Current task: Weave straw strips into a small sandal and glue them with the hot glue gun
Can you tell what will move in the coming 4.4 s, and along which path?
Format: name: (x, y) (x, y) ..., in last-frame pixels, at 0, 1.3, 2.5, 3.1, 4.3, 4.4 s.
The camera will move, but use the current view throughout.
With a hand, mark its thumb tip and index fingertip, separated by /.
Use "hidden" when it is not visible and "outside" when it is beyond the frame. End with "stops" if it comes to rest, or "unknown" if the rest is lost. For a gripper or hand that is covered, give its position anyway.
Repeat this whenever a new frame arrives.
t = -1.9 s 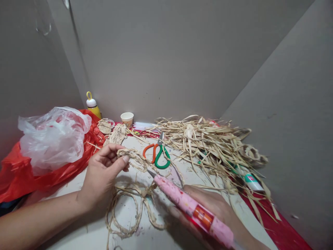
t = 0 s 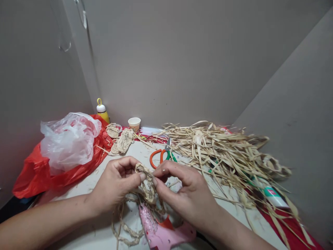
braided straw rope with looped end: (146, 183) (146, 187) (144, 170) (149, 178) (145, 182) (147, 181)
left hand: (149, 178)/(143, 175) (151, 183)/(143, 178) (142, 171)/(143, 160) (144, 169)/(142, 170) (147, 172)/(144, 170) (147, 168)/(146, 161)
right hand: (157, 177)/(156, 187) (155, 180)/(154, 189) (154, 178)/(150, 173) (155, 182)/(149, 174) (148, 179)/(149, 181) (149, 174)/(151, 178)

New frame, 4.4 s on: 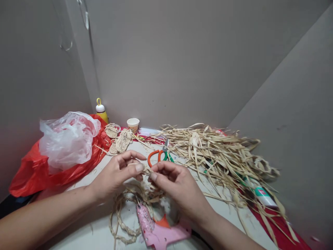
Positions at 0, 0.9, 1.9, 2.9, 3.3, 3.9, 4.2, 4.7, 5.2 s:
braided straw rope with looped end: (145, 180) (143, 176) (148, 156) (154, 175) (152, 179) (153, 179) (157, 180) (155, 185) (155, 187)
left hand: (146, 167)/(145, 161) (148, 176)/(144, 160) (130, 147)/(130, 133) (159, 172)/(146, 168) (159, 177)/(147, 172) (159, 178)/(149, 173) (163, 177)/(155, 174) (161, 176)/(150, 170) (159, 182)/(152, 175)
right hand: (148, 173)/(150, 177) (145, 177)/(151, 177) (151, 159)/(157, 162) (159, 172)/(162, 176) (153, 177)/(159, 182) (157, 171)/(157, 173) (157, 173)/(160, 172) (157, 174)/(160, 174) (158, 178)/(163, 180)

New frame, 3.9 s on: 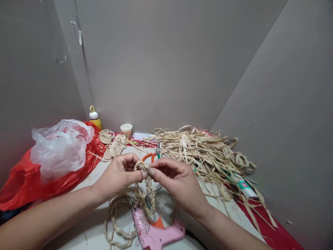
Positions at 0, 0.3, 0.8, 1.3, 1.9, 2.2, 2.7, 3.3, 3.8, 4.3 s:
pink hot glue gun: (151, 233) (151, 233) (151, 233) (151, 233) (151, 233) (151, 233) (151, 233) (151, 233) (151, 233) (160, 211)
braided straw rope with looped end: (145, 178) (148, 179) (147, 184) (147, 186) (138, 156) (144, 163) (158, 134) (158, 119) (143, 164) (134, 163)
left hand: (151, 177)/(141, 173) (153, 175)/(147, 174) (151, 174)/(143, 171) (151, 180)/(144, 175) (137, 149)/(130, 148) (140, 155)/(136, 152) (135, 153)/(133, 133) (147, 187)/(156, 182) (140, 167)/(144, 165) (138, 157)/(138, 156)
right hand: (148, 171)/(149, 172) (148, 171)/(151, 170) (148, 173)/(151, 173) (150, 177)/(155, 179) (150, 164)/(147, 155) (139, 174)/(139, 179) (153, 146)/(154, 151) (154, 131)/(153, 134) (148, 170)/(152, 175) (188, 228)/(178, 226)

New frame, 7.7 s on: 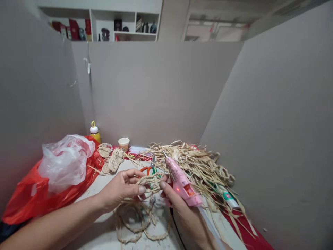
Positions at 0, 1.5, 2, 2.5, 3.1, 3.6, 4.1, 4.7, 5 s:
pink hot glue gun: (182, 183) (212, 182) (206, 192) (197, 168) (174, 190) (177, 205) stops
braided straw rope with looped end: (151, 183) (176, 176) (175, 179) (143, 151) (152, 165) (148, 167) (136, 150) (148, 160) (148, 160)
left hand: (148, 191)/(146, 181) (172, 184)/(168, 154) (173, 187)/(167, 178) (139, 155)/(136, 153) (149, 170)/(148, 169) (144, 171)/(148, 167) (135, 150)/(135, 153) (148, 160)/(145, 163) (151, 163)/(146, 165)
right hand: (162, 180)/(161, 181) (186, 183)/(181, 184) (183, 185)/(185, 183) (181, 171)/(184, 173) (183, 198)/(179, 191) (154, 167)/(148, 166) (141, 151)/(138, 146) (147, 168)/(152, 168) (147, 169)/(149, 163)

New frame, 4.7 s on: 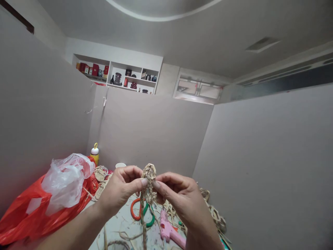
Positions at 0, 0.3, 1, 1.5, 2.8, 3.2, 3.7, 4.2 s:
braided straw rope with looped end: (150, 181) (150, 181) (150, 182) (153, 185) (163, 186) (169, 183) (208, 179) (199, 176)
left hand: (150, 181)/(147, 183) (152, 183)/(148, 185) (154, 185)/(149, 185) (157, 191)/(151, 191) (166, 202)/(162, 194) (169, 208)/(166, 216) (115, 162)/(113, 159) (119, 166)/(118, 164)
right hand: (149, 186)/(152, 188) (149, 187)/(151, 183) (148, 187)/(156, 190) (163, 175)/(157, 179) (167, 168)/(162, 171) (178, 165)/(175, 166) (213, 168)/(214, 166) (202, 164)/(201, 164)

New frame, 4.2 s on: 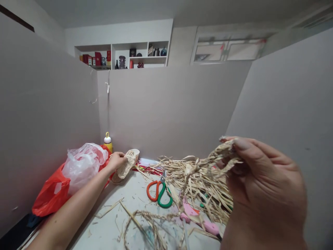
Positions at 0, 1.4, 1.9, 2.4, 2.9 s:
braided straw rope with looped end: (223, 156) (272, 224) (232, 207) (225, 200) (184, 174)
small woven straw sandal: (126, 165) hidden hidden hidden (118, 175)
left hand: (130, 153)/(129, 151) (159, 176)/(159, 171) (157, 173)/(156, 167) (151, 165)/(147, 159) (136, 151)/(137, 150)
right hand: (228, 140)/(227, 140) (278, 190)/(259, 198) (230, 176)/(221, 182) (222, 168)/(215, 173) (185, 155)/(180, 161)

